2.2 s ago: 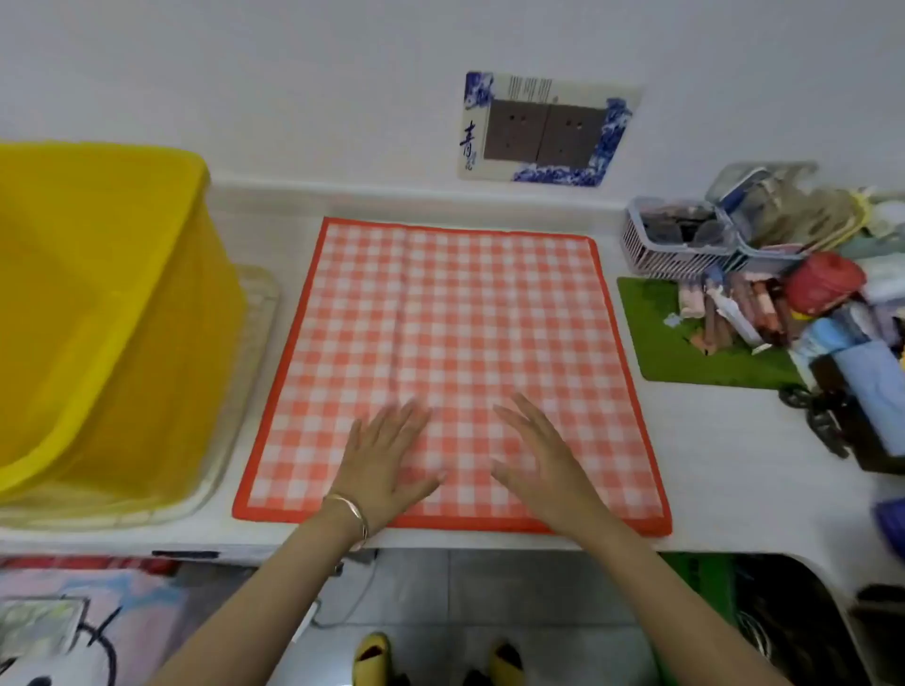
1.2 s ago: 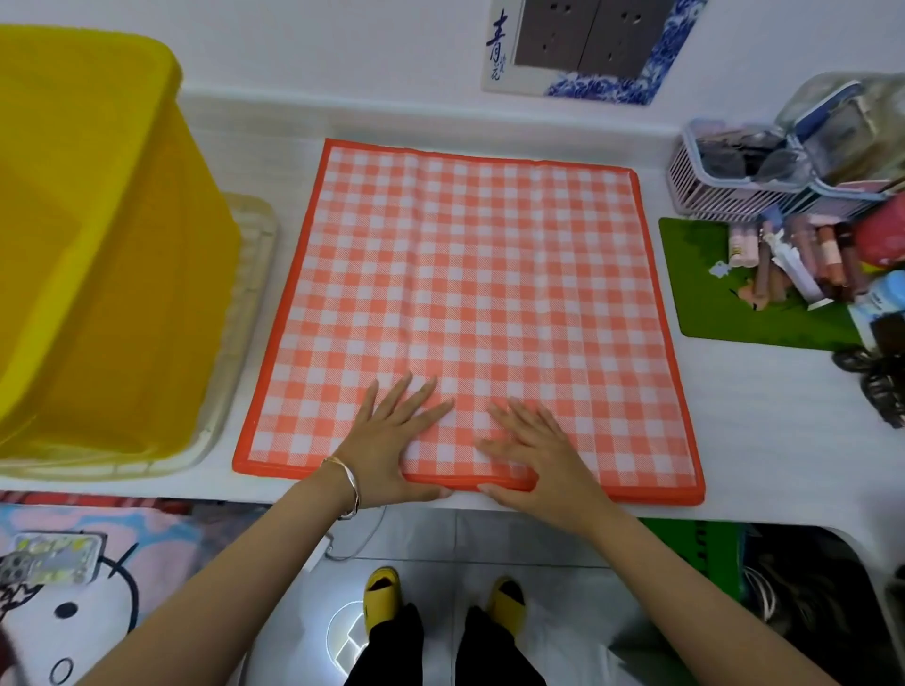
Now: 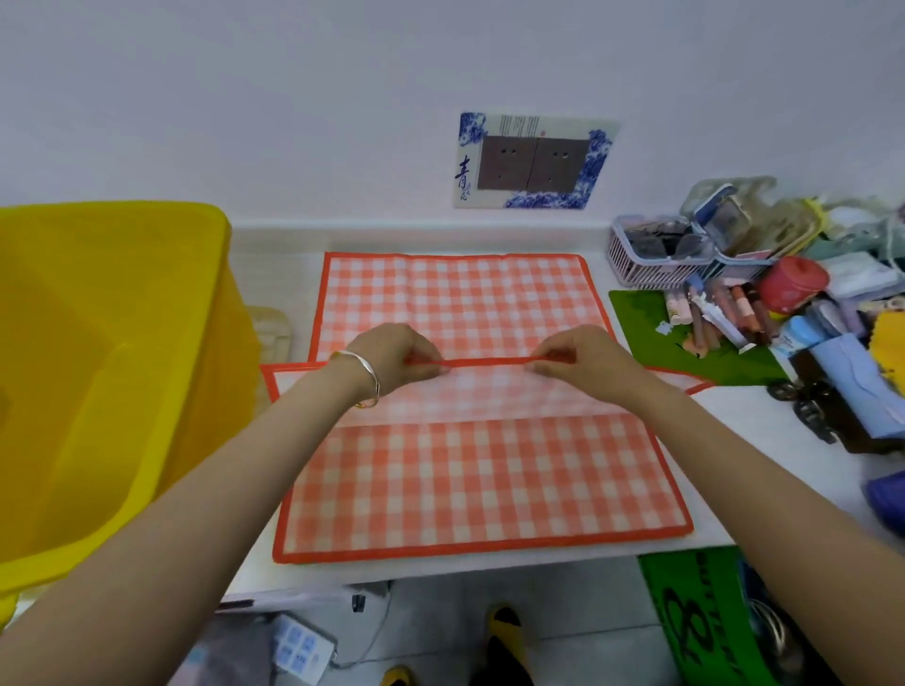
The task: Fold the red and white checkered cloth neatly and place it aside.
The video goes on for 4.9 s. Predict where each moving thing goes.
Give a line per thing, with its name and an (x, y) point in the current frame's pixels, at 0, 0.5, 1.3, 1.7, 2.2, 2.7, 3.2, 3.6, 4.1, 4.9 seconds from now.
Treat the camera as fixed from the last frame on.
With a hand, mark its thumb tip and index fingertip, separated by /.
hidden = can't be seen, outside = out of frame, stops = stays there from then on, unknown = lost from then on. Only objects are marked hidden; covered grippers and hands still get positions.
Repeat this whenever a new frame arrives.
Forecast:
red and white checkered cloth: (464, 347) (468, 341) (466, 344) (465, 344) (462, 346) (465, 343) (466, 347) (466, 347) (476, 358) (480, 334)
left hand: (446, 367)/(440, 372) (430, 312)/(417, 304) (449, 408)/(443, 388) (459, 406)/(450, 375) (461, 407)/(452, 374) (446, 403)/(445, 371) (374, 405)/(368, 373) (435, 422)/(426, 377) (437, 407)/(422, 429) (453, 318)/(440, 299)
right hand: (526, 365)/(524, 365) (501, 308)/(501, 313) (481, 423)/(464, 397) (512, 436)/(494, 405) (612, 425)/(606, 395) (488, 400)/(484, 369) (488, 402)/(485, 372) (511, 412)/(492, 387) (522, 413)/(531, 426) (507, 298)/(508, 304)

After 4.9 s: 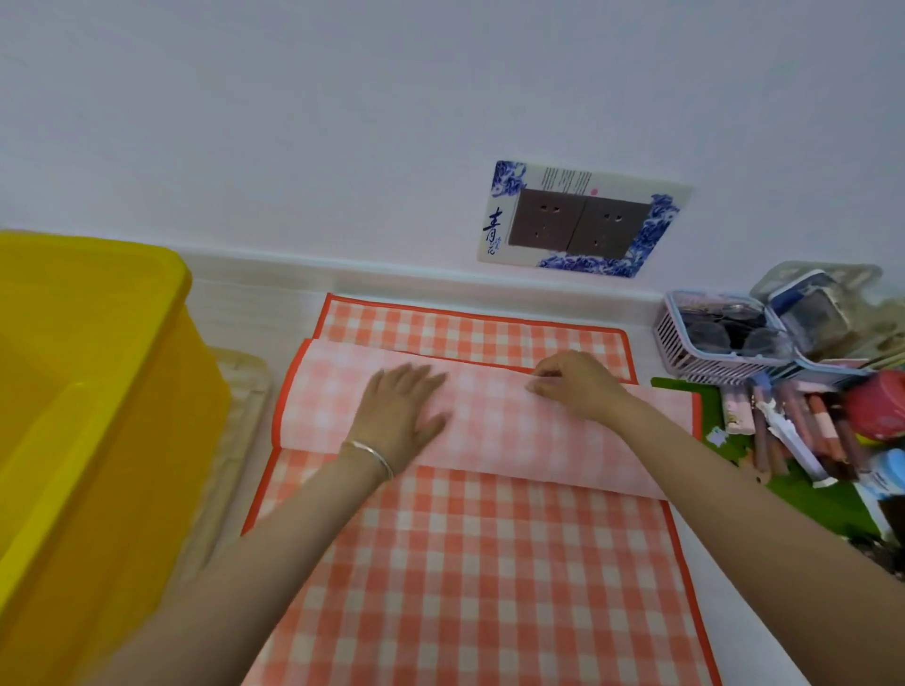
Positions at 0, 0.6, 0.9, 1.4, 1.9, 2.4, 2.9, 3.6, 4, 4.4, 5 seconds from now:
red and white checkered cloth: (488, 419) (476, 414) (477, 414) (473, 414) (470, 414) (473, 412) (473, 416) (479, 413) (472, 418) (464, 493) (474, 496)
left hand: (453, 410)/(443, 375) (448, 444)/(443, 399) (446, 447)/(439, 401) (464, 456)/(440, 401) (461, 456)/(439, 402) (459, 450)/(438, 400) (378, 450)/(379, 402) (455, 394)/(439, 351) (437, 367)/(424, 352) (411, 458)/(386, 476) (410, 527)/(415, 467)
right hand: (525, 383)/(526, 388) (512, 370)/(513, 353) (478, 435)/(467, 408) (494, 505)/(489, 459) (617, 517)/(621, 472) (481, 442)/(485, 405) (472, 448)/(477, 409) (506, 487)/(499, 491) (512, 470)/(510, 469) (542, 447)/(547, 444) (548, 494)/(542, 463)

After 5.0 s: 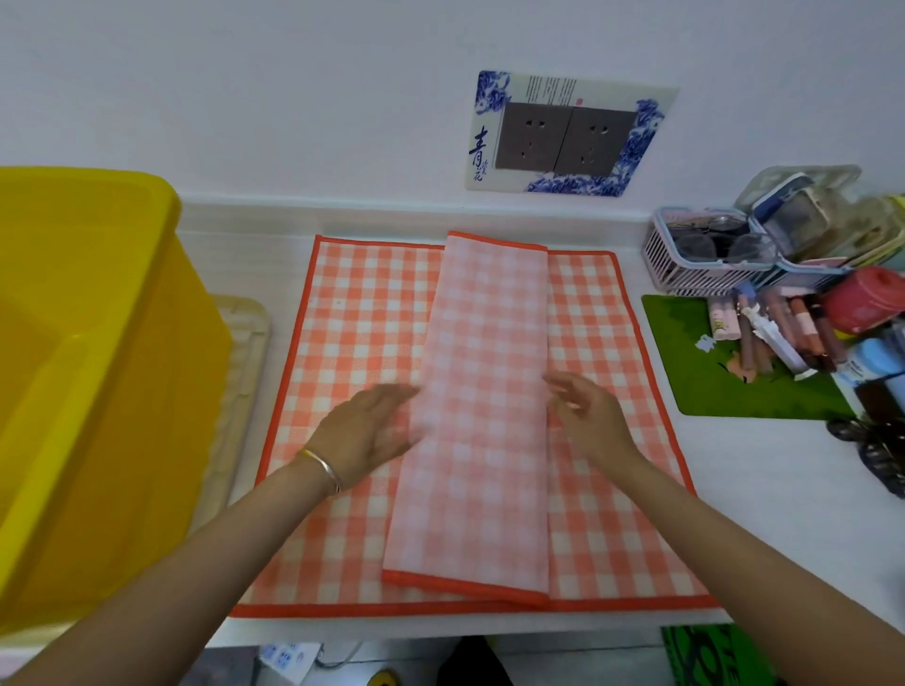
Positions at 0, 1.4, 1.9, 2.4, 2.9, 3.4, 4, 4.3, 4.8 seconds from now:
red and white checkered cloth: (481, 403) (486, 412) (495, 363) (488, 360) (484, 360) (486, 362) (483, 362) (481, 359) (478, 427)
left hand: (424, 432)/(422, 382) (385, 502)/(449, 463) (424, 440)/(415, 450) (428, 419)/(413, 438) (466, 492)/(464, 452) (468, 495)/(476, 442) (433, 490)/(444, 436) (442, 490)/(439, 432) (389, 474)/(463, 462)
right hand: (549, 396)/(542, 370) (533, 506)/(510, 466) (540, 448)/(535, 452) (545, 427)/(549, 433) (544, 422)/(549, 429) (484, 502)/(484, 444) (529, 473)/(531, 438) (543, 452)/(521, 407) (540, 527)/(507, 477)

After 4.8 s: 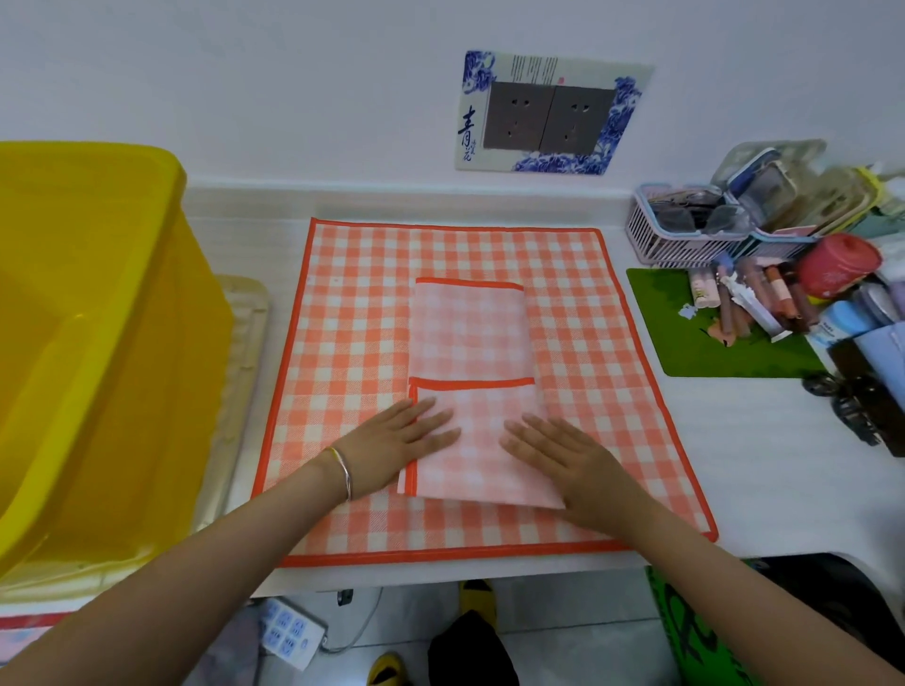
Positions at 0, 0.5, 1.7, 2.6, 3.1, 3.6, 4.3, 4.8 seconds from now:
red and white checkered cloth: (474, 389) (479, 404) (478, 347) (477, 344) (476, 344) (473, 348) (593, 354) (746, 380)
left hand: (390, 438)/(461, 422) (415, 474)/(445, 404) (424, 378)/(411, 378) (447, 430)/(454, 390) (458, 404)/(458, 379) (422, 337)/(405, 334) (544, 335)/(542, 333) (692, 363)/(681, 360)
right hand: (536, 480)/(503, 434) (525, 476)/(507, 418) (529, 370)/(542, 369) (478, 417)/(469, 400) (547, 405)/(539, 387) (526, 348)/(533, 350) (640, 349)/(639, 335) (783, 374)/(781, 367)

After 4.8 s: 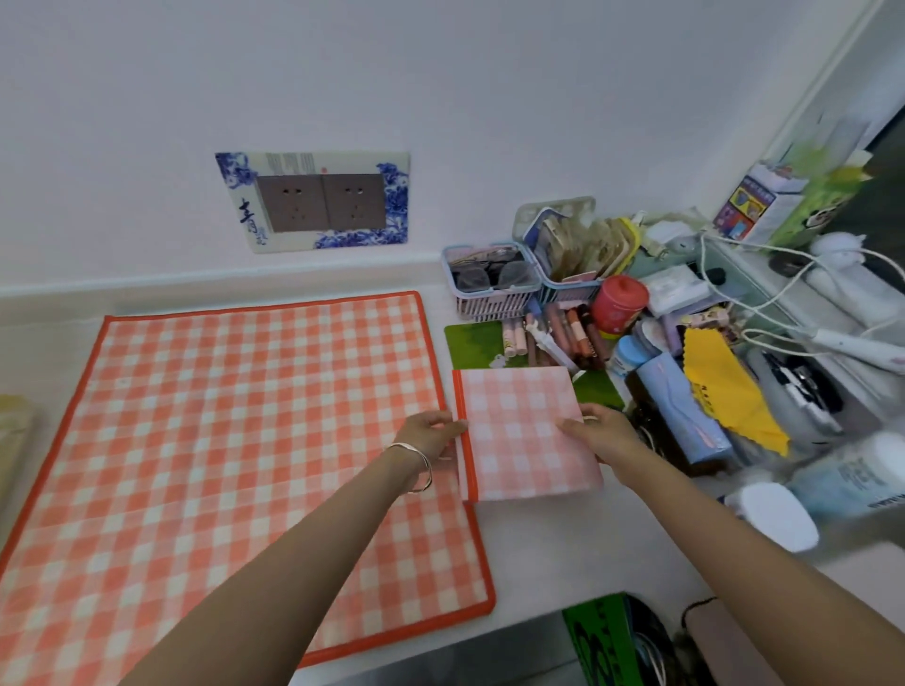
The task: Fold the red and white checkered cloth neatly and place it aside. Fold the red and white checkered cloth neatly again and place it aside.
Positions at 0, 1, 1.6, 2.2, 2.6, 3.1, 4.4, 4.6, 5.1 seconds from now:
red and white checkered cloth: (523, 431) (535, 449) (544, 438) stops
red and white checkered cloth: (254, 460) (254, 460) (254, 460) (254, 460) (256, 462) (254, 452) (290, 403) (292, 398) (278, 404)
left hand: (466, 424)/(462, 421) (482, 439)/(473, 437) (320, 507)/(312, 466) outside/(174, 571) outside/(182, 575) (146, 621)/(161, 614) (219, 477)/(217, 431) (204, 479)/(208, 429) (198, 484)/(212, 437)
right hand: (557, 420)/(564, 411) (574, 437)/(585, 427) (375, 504)/(375, 492) outside/(199, 637) (188, 685)/(192, 660) (203, 635)/(209, 620) (276, 382)/(278, 382) (280, 385)/(284, 368) (232, 478)/(253, 437)

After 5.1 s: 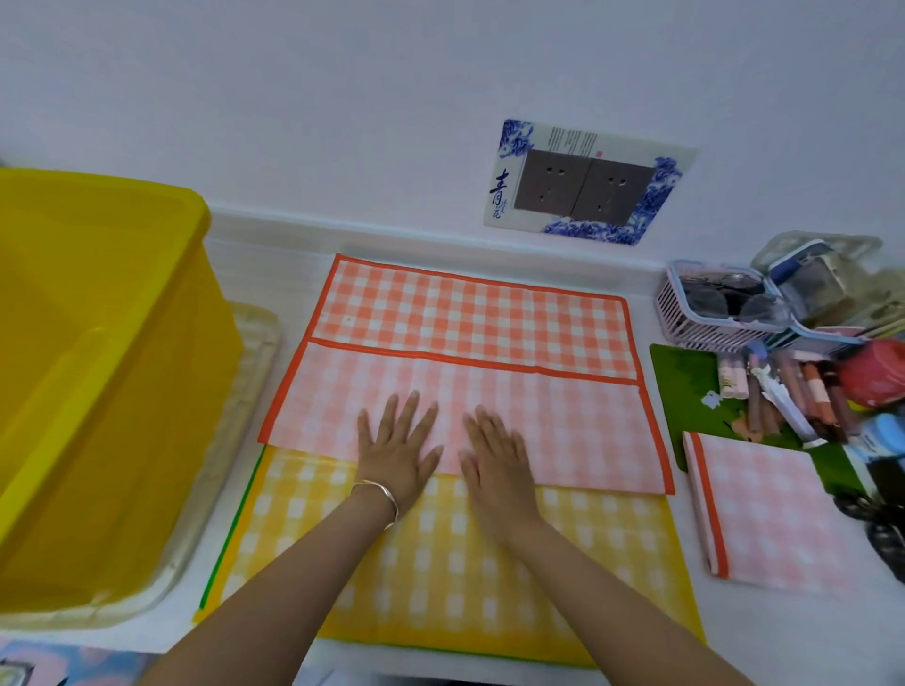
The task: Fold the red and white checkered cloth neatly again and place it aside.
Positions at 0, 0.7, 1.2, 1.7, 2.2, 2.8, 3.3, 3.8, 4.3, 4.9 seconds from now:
red and white checkered cloth: (474, 379) (471, 378) (471, 376) (473, 377) (473, 376) (479, 387) (476, 410) (482, 388) stops
left hand: (440, 447)/(434, 399) (458, 457)/(436, 397) (451, 455)/(437, 399) (352, 451)/(347, 398) (420, 484)/(415, 409) (415, 443)/(395, 465) (421, 390)/(402, 388) (456, 397)/(449, 381) (449, 403)/(440, 383) (451, 406)/(434, 385)
right hand: (460, 447)/(467, 409) (589, 454)/(605, 415) (472, 432)/(487, 394) (472, 433)/(484, 395) (505, 480)/(495, 435) (536, 463)/(518, 467) (541, 421)/(541, 414) (529, 344)/(527, 343) (526, 348)/(521, 337) (471, 397)/(473, 369)

